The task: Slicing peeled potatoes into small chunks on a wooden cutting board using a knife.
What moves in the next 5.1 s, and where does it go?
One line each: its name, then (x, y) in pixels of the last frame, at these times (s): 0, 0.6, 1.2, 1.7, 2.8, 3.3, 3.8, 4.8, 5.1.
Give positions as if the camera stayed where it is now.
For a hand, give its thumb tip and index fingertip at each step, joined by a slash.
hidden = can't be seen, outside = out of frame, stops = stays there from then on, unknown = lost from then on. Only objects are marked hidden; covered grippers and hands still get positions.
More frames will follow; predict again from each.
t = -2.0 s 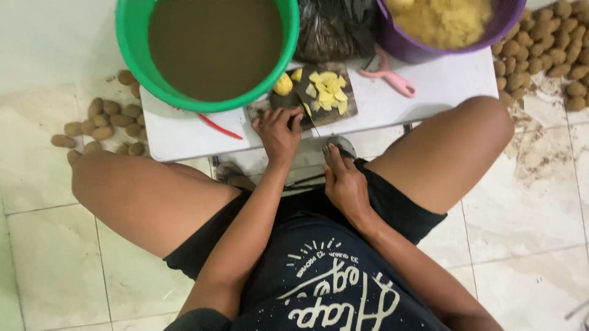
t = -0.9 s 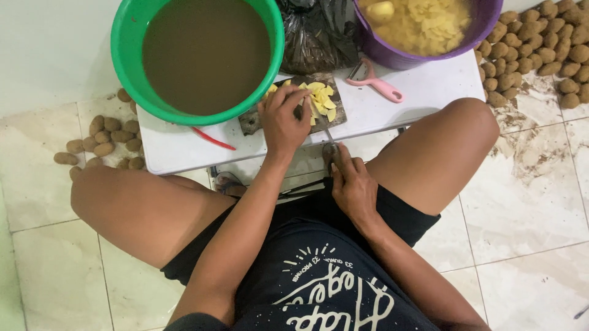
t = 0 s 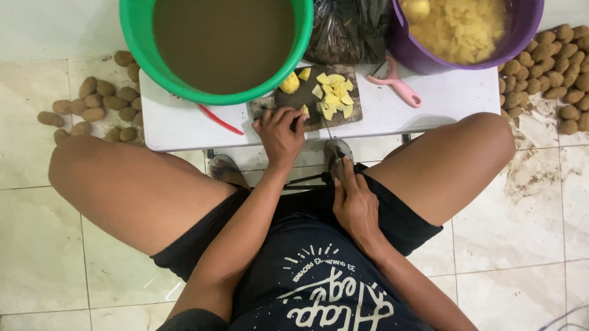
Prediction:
kitchen knife: (331, 140) (320, 140) (318, 137) (323, 137) (316, 141) (318, 138) (316, 139) (323, 140) (317, 142)
right hand: (340, 181)/(345, 157) (327, 176)/(332, 151) (321, 171)/(325, 147) (326, 172)/(332, 148) (320, 171)/(322, 147) (324, 177)/(328, 150) (324, 178)/(326, 154) (328, 178)/(333, 152) (327, 179)/(327, 153)

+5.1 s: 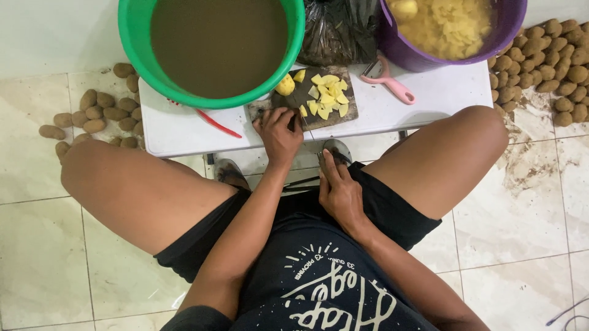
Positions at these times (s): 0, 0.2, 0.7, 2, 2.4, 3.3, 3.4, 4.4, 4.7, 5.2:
kitchen knife: (313, 138) (312, 136) (312, 132) (312, 133) (311, 130) (312, 136) (311, 136) (320, 136) (333, 137) (357, 134)
peeled potato piece: (301, 111) (302, 111) (302, 111) (302, 109) (303, 108) (301, 112) (301, 112) (299, 112) (305, 112) (315, 104)
left hand: (298, 114)/(295, 114) (297, 116)/(295, 113) (296, 113)/(296, 110) (295, 114)/(293, 110) (295, 111)/(295, 109) (296, 115)/(293, 113) (296, 115)/(293, 112) (297, 114)/(295, 113) (302, 110)/(300, 110) (330, 93)/(319, 85)
right hand: (324, 174)/(323, 149) (324, 173)/(322, 148) (323, 170)/(322, 144) (325, 170)/(322, 147) (323, 166)/(321, 142) (324, 173)/(322, 149) (325, 173)/(322, 149) (326, 174)/(330, 149) (342, 166)/(341, 143) (370, 163)/(363, 146)

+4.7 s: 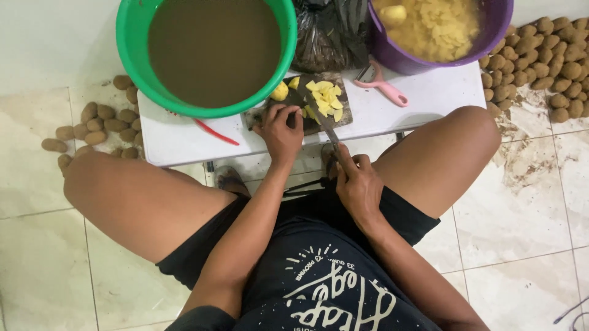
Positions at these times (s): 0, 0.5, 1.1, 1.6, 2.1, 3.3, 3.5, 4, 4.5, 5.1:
kitchen knife: (331, 136) (354, 133) (363, 135) (344, 145) (338, 144) (327, 135) (323, 135) (318, 135) (320, 136) (314, 139)
peeled potato piece: (303, 112) (313, 104) (313, 107) (313, 109) hidden hidden hidden hidden hidden hidden
peeled potato wedge: (294, 83) (294, 83) (294, 83) (294, 83) (294, 83) (290, 118) (292, 116) (296, 109) stops
left hand: (300, 110)/(298, 111) (327, 93)/(316, 85) (336, 93)/(331, 83) (289, 117)/(292, 111) (301, 98)/(301, 81) (292, 121)/(290, 110) (293, 118)/(290, 111) (299, 112)/(296, 103) (297, 112)/(299, 109) (295, 117)/(295, 112)
right hand: (341, 165)/(339, 142) (369, 161)/(361, 144) (388, 168)/(371, 146) (357, 176)/(358, 152) (348, 171)/(349, 152) (333, 161)/(339, 141) (333, 163)/(339, 143) (325, 162)/(332, 152) stops

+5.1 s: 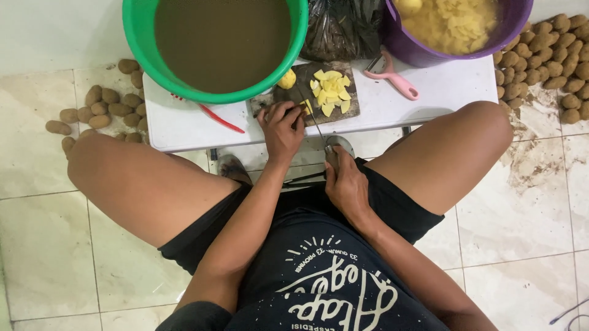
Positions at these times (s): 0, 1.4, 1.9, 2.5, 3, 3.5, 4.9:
kitchen knife: (320, 135) (319, 128) (318, 126) (320, 127) (323, 126) (319, 128) (334, 128)
left hand: (302, 113)/(301, 108) (304, 107)/(307, 105) (307, 107)/(307, 105) (305, 110)/(305, 105) (304, 110)/(304, 103) (305, 108)/(305, 103) (311, 110)/(312, 100)
right hand: (327, 163)/(336, 147) (322, 149)/(329, 138) (321, 149)/(329, 140) (323, 152)/(332, 143) (328, 155)/(336, 142) (324, 157)/(332, 144) (336, 150)/(345, 136)

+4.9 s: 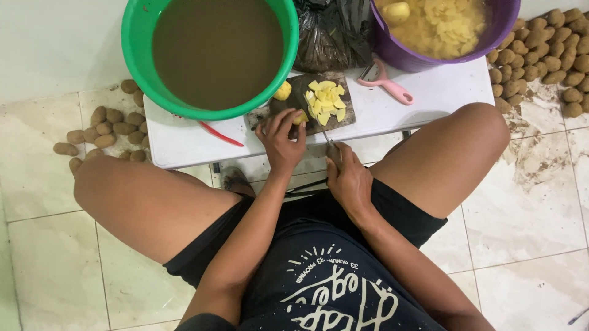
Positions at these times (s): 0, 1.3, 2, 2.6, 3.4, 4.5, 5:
kitchen knife: (326, 137) (317, 143) (311, 142) (310, 138) (311, 144) (310, 137) (314, 140)
left hand: (302, 121)/(302, 111) (297, 122)/(297, 117) (291, 122)/(290, 119) (294, 117)/(295, 115) (293, 123)/(291, 119) (294, 119)/(293, 117) (295, 118)/(295, 114)
right hand: (329, 159)/(337, 144) (324, 172)/(330, 151) (322, 174)/(322, 150) (319, 164)/(319, 141) (321, 173)/(321, 150) stops

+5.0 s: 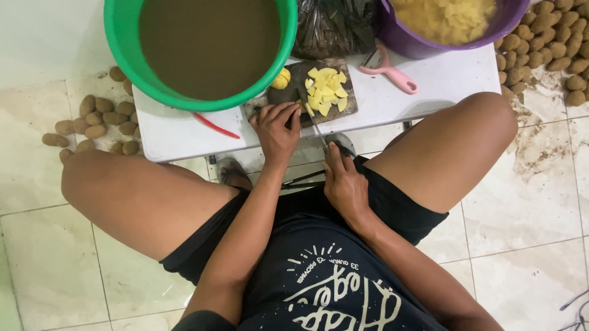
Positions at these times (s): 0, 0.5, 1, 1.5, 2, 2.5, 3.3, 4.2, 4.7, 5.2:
kitchen knife: (318, 132) (317, 136) (315, 132) (316, 128) (344, 126) (356, 123) (340, 141) (331, 141) (353, 138) (340, 134)
left hand: (298, 109)/(298, 104) (296, 110)/(297, 106) (295, 109)/(294, 106) (298, 108)/(298, 105) (306, 112)/(305, 106) (341, 101)/(338, 90) (304, 114)/(302, 104) (300, 112)/(300, 103) (329, 105)/(323, 97) (303, 114)/(300, 104)
right hand: (328, 165)/(330, 141) (326, 168)/(327, 144) (327, 164)/(326, 140) (325, 159)/(328, 138) (349, 151)/(354, 128) (369, 152)/(362, 132) (350, 171)/(354, 150) (342, 175)/(345, 152) (371, 176)/(364, 153) (355, 178)/(357, 151)

